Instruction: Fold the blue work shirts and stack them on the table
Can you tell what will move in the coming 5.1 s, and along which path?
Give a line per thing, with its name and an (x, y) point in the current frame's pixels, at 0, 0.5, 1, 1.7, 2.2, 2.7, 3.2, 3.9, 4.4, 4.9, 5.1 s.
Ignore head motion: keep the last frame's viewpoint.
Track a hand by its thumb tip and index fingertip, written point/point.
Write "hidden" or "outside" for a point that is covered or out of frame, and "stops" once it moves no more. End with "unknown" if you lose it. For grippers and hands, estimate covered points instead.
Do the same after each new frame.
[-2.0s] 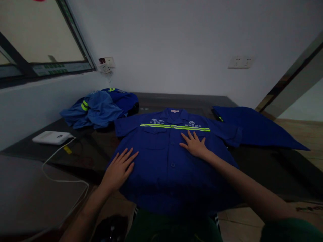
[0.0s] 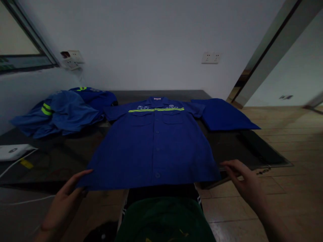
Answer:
left hand: (86, 181)/(90, 171) (161, 182)/(170, 171) (154, 183)/(167, 179) (168, 174)/(173, 159) (164, 188)/(171, 166) (167, 186)/(171, 167) (156, 165)/(156, 157) (151, 171)/(158, 165) (150, 171)/(157, 166) (105, 187)/(110, 180) (84, 195)/(78, 189)
right hand: (227, 169)/(221, 166) (218, 175)/(213, 164) (222, 176)/(213, 169) (186, 125)/(192, 121) (166, 129)/(171, 119) (188, 130)/(193, 124) (159, 122)/(153, 121) (156, 122)/(153, 123) (154, 121)/(153, 123) (135, 118)/(133, 116) (117, 119)/(116, 114)

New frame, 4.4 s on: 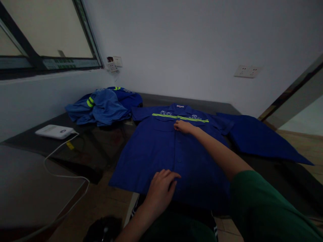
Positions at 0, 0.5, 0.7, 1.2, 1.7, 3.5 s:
blue work shirt with reflective stripes: (177, 147) (173, 147) (172, 148) (171, 138) (171, 149) (185, 147)
left hand: (174, 182)/(181, 179) (130, 186)/(135, 180) (110, 187)/(105, 180) (120, 176)/(114, 173) (123, 170)/(111, 166) (157, 198)/(166, 192)
right hand: (178, 129)/(176, 130) (161, 123)/(159, 120) (144, 121)/(143, 116) (139, 116)/(138, 113) (153, 105)/(153, 106) unknown

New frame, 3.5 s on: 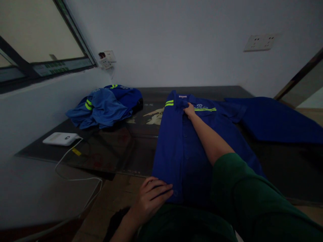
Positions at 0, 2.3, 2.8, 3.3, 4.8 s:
blue work shirt with reflective stripes: (192, 143) (185, 129) (183, 131) (184, 132) (187, 132)

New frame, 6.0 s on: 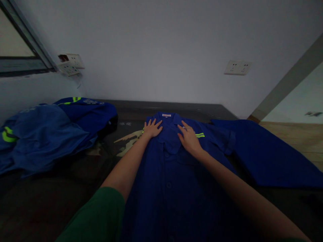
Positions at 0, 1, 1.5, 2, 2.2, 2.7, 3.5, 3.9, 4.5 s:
left hand: (163, 127)/(161, 120) (153, 120)/(154, 116) (157, 135)/(158, 130) (156, 135)/(159, 133) (156, 139)/(161, 139) (161, 145)/(162, 144) (165, 145)/(163, 144) (165, 145)/(166, 137) (168, 147)/(164, 135)
right hand: (179, 134)/(176, 126) (170, 146)/(170, 137) (167, 148)/(161, 139) (165, 144)/(163, 144) (166, 144)/(165, 146) (166, 145)/(164, 149) (169, 155)/(164, 153) (178, 139)/(173, 135) (166, 131)/(165, 125)

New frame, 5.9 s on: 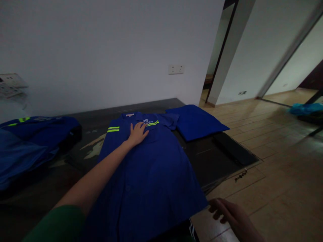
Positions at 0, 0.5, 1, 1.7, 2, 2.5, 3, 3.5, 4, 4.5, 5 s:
blue work shirt with reflective stripes: (139, 164) (143, 156) (140, 157) (127, 160) (124, 161) (121, 163) (122, 163) (129, 153) (131, 151) (130, 151) (125, 152)
left hand: (148, 130)/(147, 124) (174, 124)/(172, 120) (151, 110)/(151, 110) (122, 124)/(120, 120) (117, 130)/(110, 121) (118, 138)/(120, 132) (122, 141)/(120, 131) (121, 137)/(126, 132) (120, 137)/(125, 132) (117, 136)/(123, 131) (116, 136)/(123, 131)

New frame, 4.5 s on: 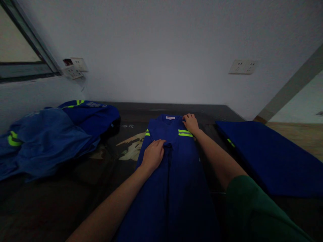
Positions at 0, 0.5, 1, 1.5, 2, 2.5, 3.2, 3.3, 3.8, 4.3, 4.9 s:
blue work shirt with reflective stripes: (170, 169) (169, 176) (169, 181) (169, 180) (169, 178) (169, 177) (169, 178) (170, 181) (169, 188) (169, 194) (170, 197)
left hand: (161, 147)/(168, 142) (160, 148)/(169, 142) (165, 152)/(169, 151) (166, 156)/(169, 155) (171, 160)/(172, 156) (173, 147)/(173, 145) (169, 151)/(170, 149) (170, 160)/(172, 159) outside outside outside
right hand: (183, 121)/(183, 118) (176, 150)/(171, 152) (173, 147)/(172, 149) (171, 147)/(169, 145) (167, 149)/(164, 142) (185, 134)/(182, 134) (177, 140)/(173, 136) (170, 147)/(169, 145) (167, 149)/(169, 148) (167, 149)/(168, 148) (161, 157)/(164, 146)

